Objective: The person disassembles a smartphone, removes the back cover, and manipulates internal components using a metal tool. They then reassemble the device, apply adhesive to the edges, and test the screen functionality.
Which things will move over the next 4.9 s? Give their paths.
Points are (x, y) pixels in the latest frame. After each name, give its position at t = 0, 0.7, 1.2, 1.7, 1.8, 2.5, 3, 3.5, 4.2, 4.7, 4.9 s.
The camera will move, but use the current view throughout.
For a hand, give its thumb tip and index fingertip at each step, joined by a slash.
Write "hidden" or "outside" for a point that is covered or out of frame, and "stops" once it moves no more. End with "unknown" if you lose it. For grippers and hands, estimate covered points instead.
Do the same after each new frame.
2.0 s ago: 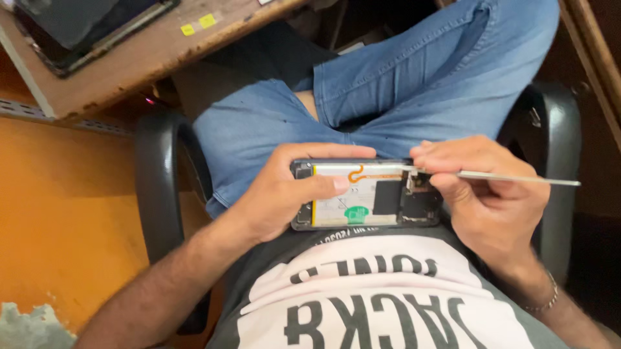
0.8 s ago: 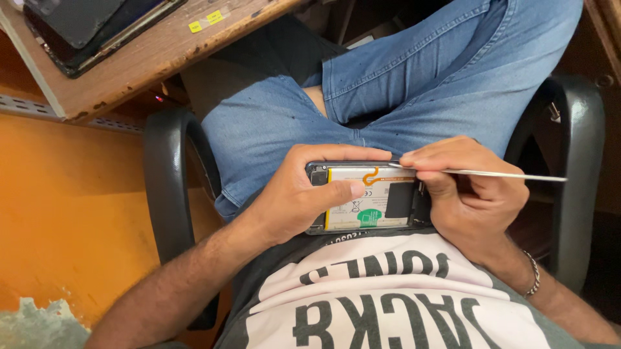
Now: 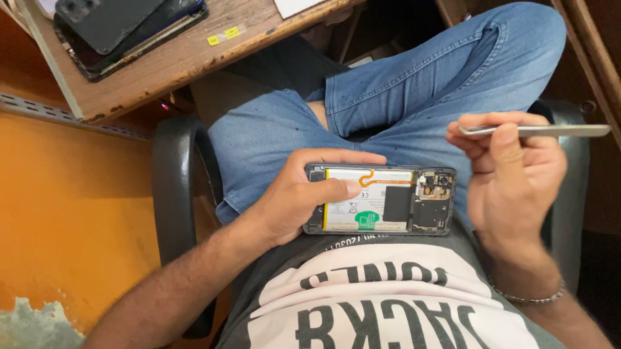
opened smartphone with exposed battery: (378, 200) (348, 128) outside outside outside outside outside outside outside outside outside
curved metal tweezers: (536, 131) (578, 151) outside outside outside outside outside outside outside (412, 110) (435, 122)
left hand: (355, 191)/(381, 166) (316, 123)/(340, 85) outside outside outside outside outside outside outside outside outside
right hand: (511, 128)/(492, 124) (533, 163)/(516, 159) outside outside outside outside outside outside outside (384, 119)/(383, 118) (411, 127)/(416, 142)

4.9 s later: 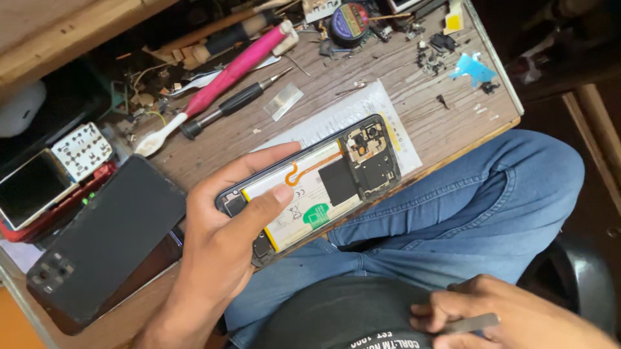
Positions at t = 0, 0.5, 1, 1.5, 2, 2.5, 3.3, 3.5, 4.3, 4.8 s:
opened smartphone with exposed battery: (310, 189) (316, 185) (310, 188) (314, 191) (315, 188) (296, 188) stops
curved metal tweezers: (466, 325) (452, 186) (436, 206) (431, 197) (433, 197) (508, 106) (392, 111) (393, 110) (395, 116) (403, 105)
left hand: (286, 193)/(297, 151) (290, 189)/(298, 146) (284, 188)/(295, 151) (283, 196)/(295, 158) (290, 193)/(267, 147) (325, 218)/(271, 149) (317, 217)/(268, 148) stops
right hand: (443, 343)/(446, 336) (448, 187)/(419, 146) (391, 193)/(405, 182) (395, 196)/(399, 154) (402, 193)/(405, 156) (490, 99)/(455, 95) (352, 118)/(366, 112) (350, 123)/(370, 109) (353, 118)/(362, 124) (365, 116)/(367, 109)

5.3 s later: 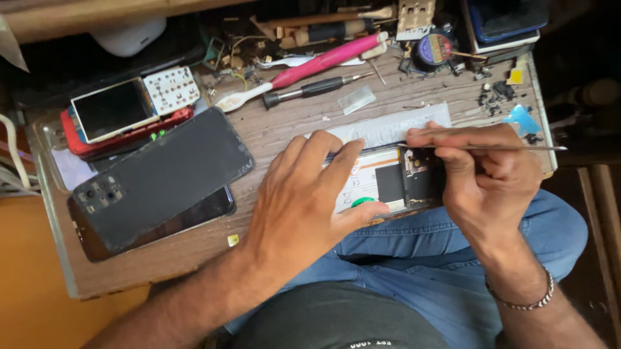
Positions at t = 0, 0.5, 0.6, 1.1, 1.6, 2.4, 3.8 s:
curved metal tweezers: (485, 147) (489, 142) (486, 142) (487, 145) (482, 147) (489, 135) (485, 136)
right hand: (445, 139)/(448, 144) (450, 138)/(453, 137) (445, 135)/(449, 138) (447, 139)/(452, 136) (436, 139)/(444, 140) (452, 134)/(447, 136) (446, 134)/(442, 130)

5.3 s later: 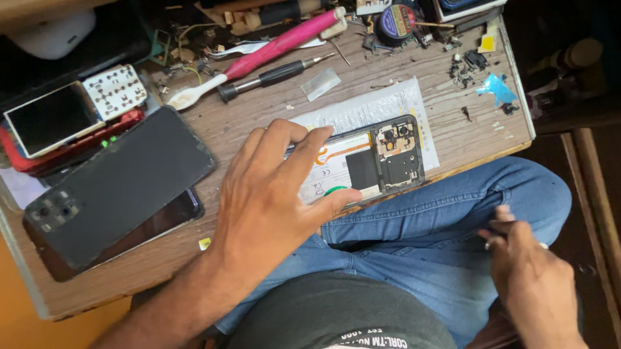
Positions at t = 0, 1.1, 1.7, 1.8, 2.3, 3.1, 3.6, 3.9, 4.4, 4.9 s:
opened smartphone with exposed battery: (342, 171) (360, 162) stops
curved metal tweezers: (499, 223) (525, 223) (454, 239) (461, 237) (473, 229) (566, 264) hidden hidden hidden (396, 346)
black phone back cover: (120, 186) (120, 186) (120, 186) (120, 186) (101, 198) (502, 189) (514, 123) (541, 89) (511, 157) (476, 268)
left hand: (350, 203)/(325, 133) (377, 202)/(349, 136) (377, 300)/(364, 303) (358, 294)/(329, 288) (191, 206)/(157, 173) outside unknown
right hand: (497, 238)/(502, 221) (529, 225)/(504, 215) (469, 232)/(458, 227) (472, 231)/(459, 229) (462, 229)/(440, 228) (496, 290)/(483, 247) (523, 163)/(554, 122) (493, 145)/(513, 101) (432, 148)/(448, 110) (334, 259)/(349, 238)

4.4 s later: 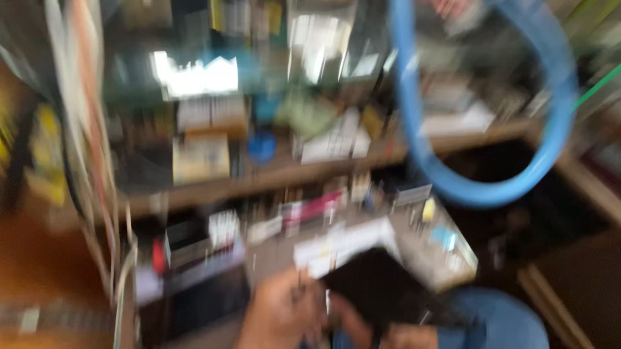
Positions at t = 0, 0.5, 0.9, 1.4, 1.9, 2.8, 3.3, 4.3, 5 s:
curved metal tweezers: hidden outside (386, 333) outside outside outside outside (285, 280) (291, 288)
black phone back cover: (383, 288) outside (339, 284) (321, 312) (308, 339) outside outside (229, 347) outside
left hand: (318, 272)/(321, 287) (282, 337)/(276, 346) (273, 307)/(273, 311) (278, 307)/(280, 323) (269, 305)/(271, 317) (252, 325)/(250, 326) outside/(231, 347) outside/(170, 334) unknown
right hand: (338, 281)/(340, 264) outside/(305, 333) (318, 346)/(315, 340) outside outside outside outside (277, 300)/(277, 278) (293, 290)/(281, 281)

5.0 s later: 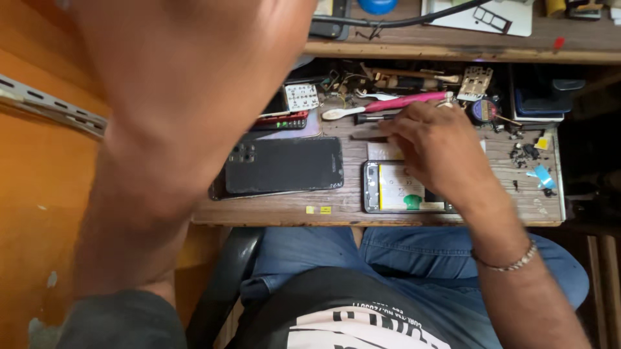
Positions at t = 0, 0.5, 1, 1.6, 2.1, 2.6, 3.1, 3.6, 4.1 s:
black and yellow glue tube: hidden hidden hidden (463, 163) (410, 178) (399, 193) (385, 194) (379, 177) (368, 184)
right hand: (396, 141)/(384, 125) (412, 163)/(399, 141) (444, 211)/(438, 189) (464, 218)/(400, 188) (410, 236)/(406, 217) (418, 237)/(414, 219) (418, 234)/(408, 213) (412, 197)/(407, 184) (410, 209)/(398, 191)

